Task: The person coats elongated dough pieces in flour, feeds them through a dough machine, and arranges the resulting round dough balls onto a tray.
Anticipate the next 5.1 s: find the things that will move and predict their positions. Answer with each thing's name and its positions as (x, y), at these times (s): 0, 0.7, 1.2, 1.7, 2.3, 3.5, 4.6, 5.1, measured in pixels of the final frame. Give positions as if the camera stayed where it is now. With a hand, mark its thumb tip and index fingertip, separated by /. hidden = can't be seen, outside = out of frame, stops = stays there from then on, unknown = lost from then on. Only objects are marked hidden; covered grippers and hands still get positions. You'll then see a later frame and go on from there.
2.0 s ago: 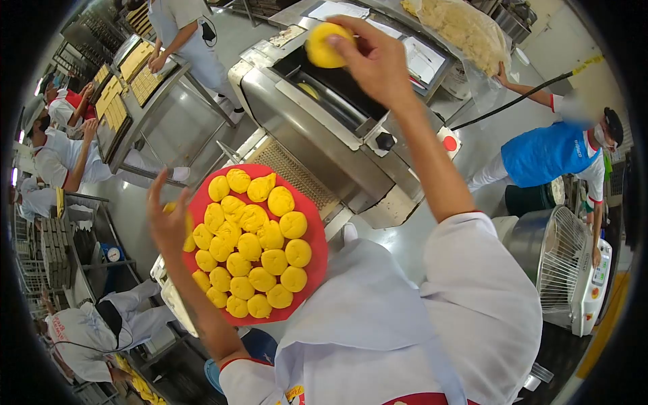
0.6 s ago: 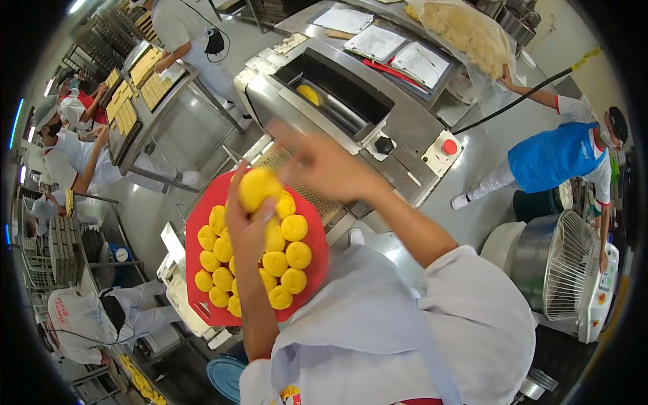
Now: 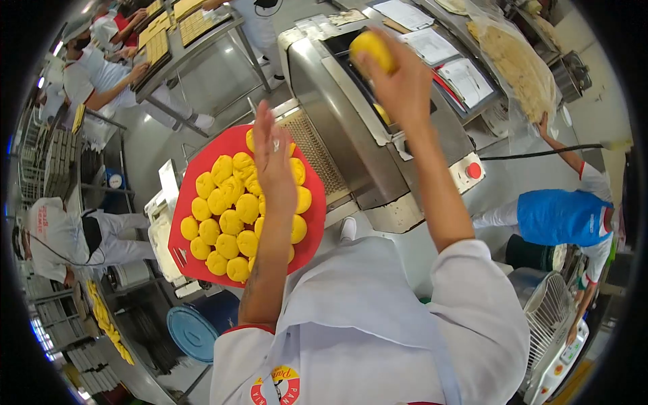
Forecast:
yellow dough ball: hidden (267, 157) (358, 33) (352, 67) hidden hidden hidden hidden
yellow dough ball: hidden (213, 140) (242, 168) (387, 83) hidden hidden hidden hidden
yellow dough ball: hidden hidden hidden hidden (233, 170) (250, 140) (318, 115) (526, 45)
yellow dough ball: hidden hidden hidden hidden (211, 173) (91, 186) (302, 136) (261, 221)
left hand: (268, 131)/(269, 111) (211, 136)/(206, 129) (245, 150)/(250, 144) (249, 121)/(255, 106) (219, 174)/(212, 159) (61, 157)/(81, 137) (326, 143)/(317, 112) (247, 198)/(250, 196)
right hand: (357, 62)/(369, 37) (260, 169)/(266, 147) (366, 26)/(375, 12) (390, 72)/(397, 58) (234, 178)/(236, 157) (230, 141)/(231, 106) (337, 102)/(319, 95) (549, 13)/(537, 5)

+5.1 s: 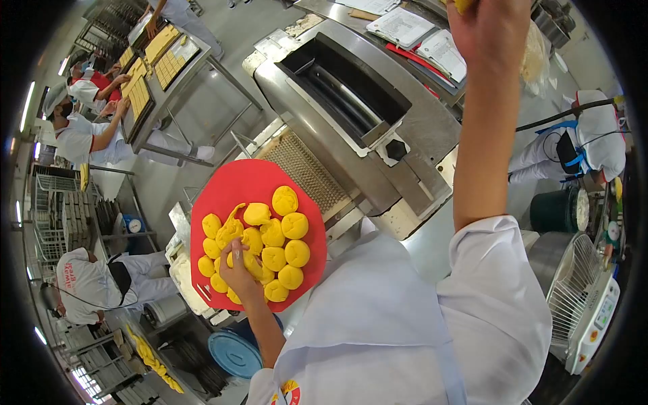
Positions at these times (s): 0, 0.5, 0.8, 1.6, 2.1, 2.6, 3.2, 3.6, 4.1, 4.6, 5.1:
yellow dough ball: (463, 5) (325, 48) (318, 99) hidden hidden hidden hidden hidden hidden hidden hidden
yellow dough ball: (248, 263) (255, 270) (276, 209) (339, 123) hidden hidden hidden hidden hidden hidden hidden
yellow dough ball: (285, 199) (285, 199) (282, 199) (275, 197) (302, 211) (240, 205) (245, 203) (254, 181) (304, 173) hidden hidden
yellow dough ball: (230, 231) (230, 231) (230, 231) (230, 231) (234, 234) (199, 238) (276, 208) (439, 124) (324, 89) hidden hidden
yellow dough ball: (213, 225) (213, 225) (213, 225) (213, 225) (213, 225) (213, 225) (213, 225) (213, 225) (213, 225) (211, 223) (160, 264)
left hand: (235, 242)/(238, 238) (230, 253)/(247, 246) (238, 217)/(263, 190) (284, 188)/(274, 179) (242, 239)/(233, 214) (203, 238)/(196, 224) (233, 207)/(207, 181) (269, 179)/(259, 167) (256, 174)/(276, 143) (201, 217)/(190, 214) (150, 258)/(155, 249)
right hand: outside (334, 19)/(334, 7) (292, 208)/(275, 168) (392, 163)/(401, 141) (297, 206)/(291, 187) (228, 204)/(224, 183) (280, 183)/(262, 195) (408, 117)/(422, 68) (303, 177)/(299, 136) (305, 182)/(307, 167) (220, 247)/(214, 230)

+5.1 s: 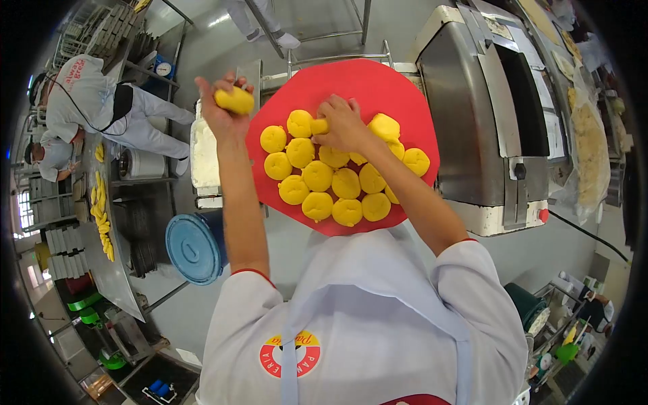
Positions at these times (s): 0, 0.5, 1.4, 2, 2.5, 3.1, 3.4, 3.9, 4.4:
yellow dough ball: (234, 99) (321, 105) (508, 153) hidden hidden hidden hidden hidden hidden
yellow dough ball: (321, 126) (618, 140) (557, 148) hidden hidden hidden hidden hidden hidden
yellow dough ball: (384, 128) (384, 128) (384, 128) (395, 132) (508, 157) (561, 114) hidden hidden hidden
yellow dough ball: (361, 147) (361, 147) (361, 147) (359, 125) (355, 101) (511, 142) (604, 145) hidden hidden
yellow dough ball: (389, 155) (389, 155) (389, 155) (389, 155) (389, 155) (389, 155) (389, 155) (390, 147) (297, 113)
yellow dough ball: (415, 162) (415, 162) (415, 162) (415, 162) (415, 162) (415, 162) (415, 162) (415, 162) (400, 186)
left hand: (227, 84)/(241, 79) (327, 105)/(324, 88) (503, 118)/(501, 111) (404, 143)/(394, 120) (364, 92)/(374, 82) (512, 129)/(506, 112) (449, 131)/(438, 95) (397, 150)/(393, 129) (287, 75)/(297, 77)

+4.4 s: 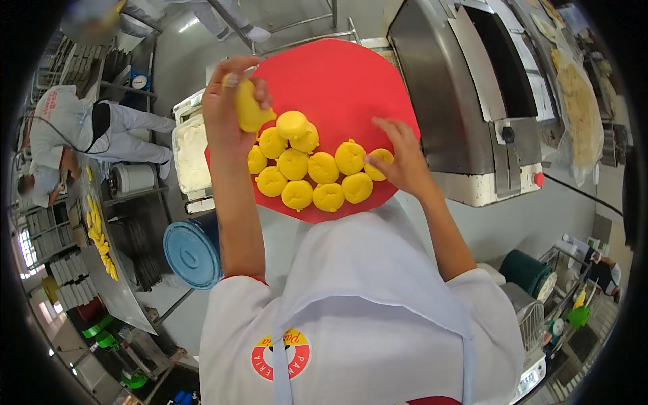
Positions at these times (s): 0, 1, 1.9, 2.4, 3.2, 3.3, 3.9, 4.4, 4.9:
yellow dough ball: (251, 105) (358, 112) hidden hidden hidden hidden hidden hidden hidden
yellow dough ball: (380, 164) (557, 50) hidden hidden hidden hidden hidden hidden hidden
bunch of elongated yellow dough pieces: hidden hidden hidden (172, 168) (183, 167) (176, 167) (138, 145) (162, 127) (181, 176)
bunch of elongated yellow dough pieces: hidden hidden hidden (185, 168) (190, 162) (185, 162) (146, 140) (165, 129) (190, 171)
left hand: (232, 69)/(245, 69) (346, 93)/(356, 89) (220, 154)/(223, 139) (170, 178)/(170, 178) (185, 170)/(191, 169) (176, 172)/(181, 169) (143, 165)/(135, 147) (156, 138)/(158, 125) (177, 176)/(181, 168)
right hand: (363, 162)/(371, 126) (545, 48)/(553, 41) (513, 175)/(497, 165) (169, 210)/(176, 210) (189, 167)/(198, 165) (184, 167)/(192, 164) (155, 155)/(155, 138) (177, 135)/(173, 124) (195, 172)/(200, 170)

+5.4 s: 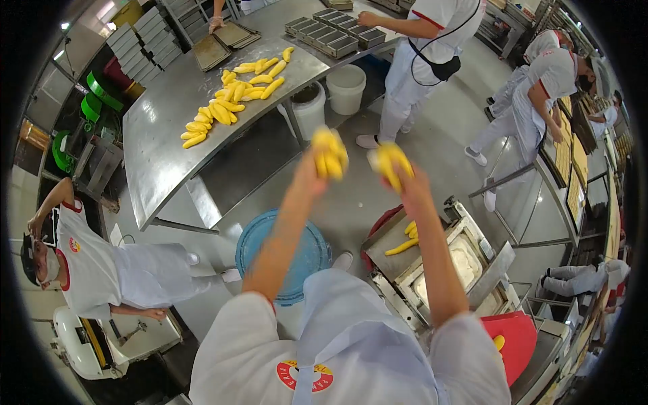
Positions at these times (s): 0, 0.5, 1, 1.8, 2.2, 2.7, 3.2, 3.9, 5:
bunch of elongated yellow dough pieces: (420, 220) (420, 220) (423, 217) (448, 235) (469, 252) (445, 272) (441, 269) (448, 262) (423, 235)
bunch of elongated yellow dough pieces: (428, 230) (428, 230) (433, 227) (474, 256) (501, 291) (449, 293) (450, 286) (457, 280) (472, 291)
left hand: (321, 147)/(329, 141) (389, 218)/(388, 214) (429, 217)/(422, 218) (451, 234)/(458, 235) (475, 268)/(475, 260) (440, 289)/(454, 272) (446, 279)/(452, 264) (449, 271)/(448, 263) (416, 234)/(419, 233)
right hand: (398, 166)/(388, 164) (389, 246)/(392, 244) (434, 217)/(435, 232) (483, 260)/(482, 253) (498, 301)/(507, 299) (455, 300)/(458, 300) (455, 294)/(460, 290) (464, 289)/(464, 287) (477, 298)/(474, 293)

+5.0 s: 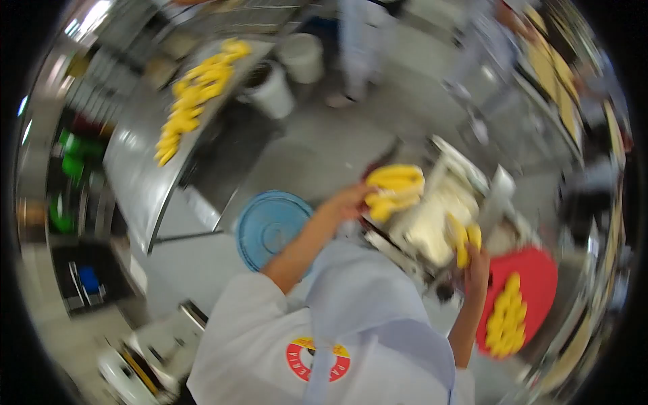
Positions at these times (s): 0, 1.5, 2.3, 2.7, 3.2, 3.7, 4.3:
elongated yellow dough piece: hidden (385, 192) (432, 215) (422, 224) (170, 168) hidden hidden
elongated yellow dough piece: hidden (387, 202) (445, 228) (446, 242) (194, 148) hidden hidden
left hand: (380, 190)/(386, 188) (390, 202)/(386, 198) (431, 214)/(426, 213) (414, 225)/(415, 223) (167, 170)/(174, 166) (287, 237)/(290, 232) (513, 292)/(515, 274)
right hand: (467, 247)/(464, 242) (388, 245)/(398, 241) (453, 236)/(451, 230) (451, 249)/(451, 244) (207, 149)/(212, 130) (400, 286)/(400, 277) (504, 365)/(510, 361)

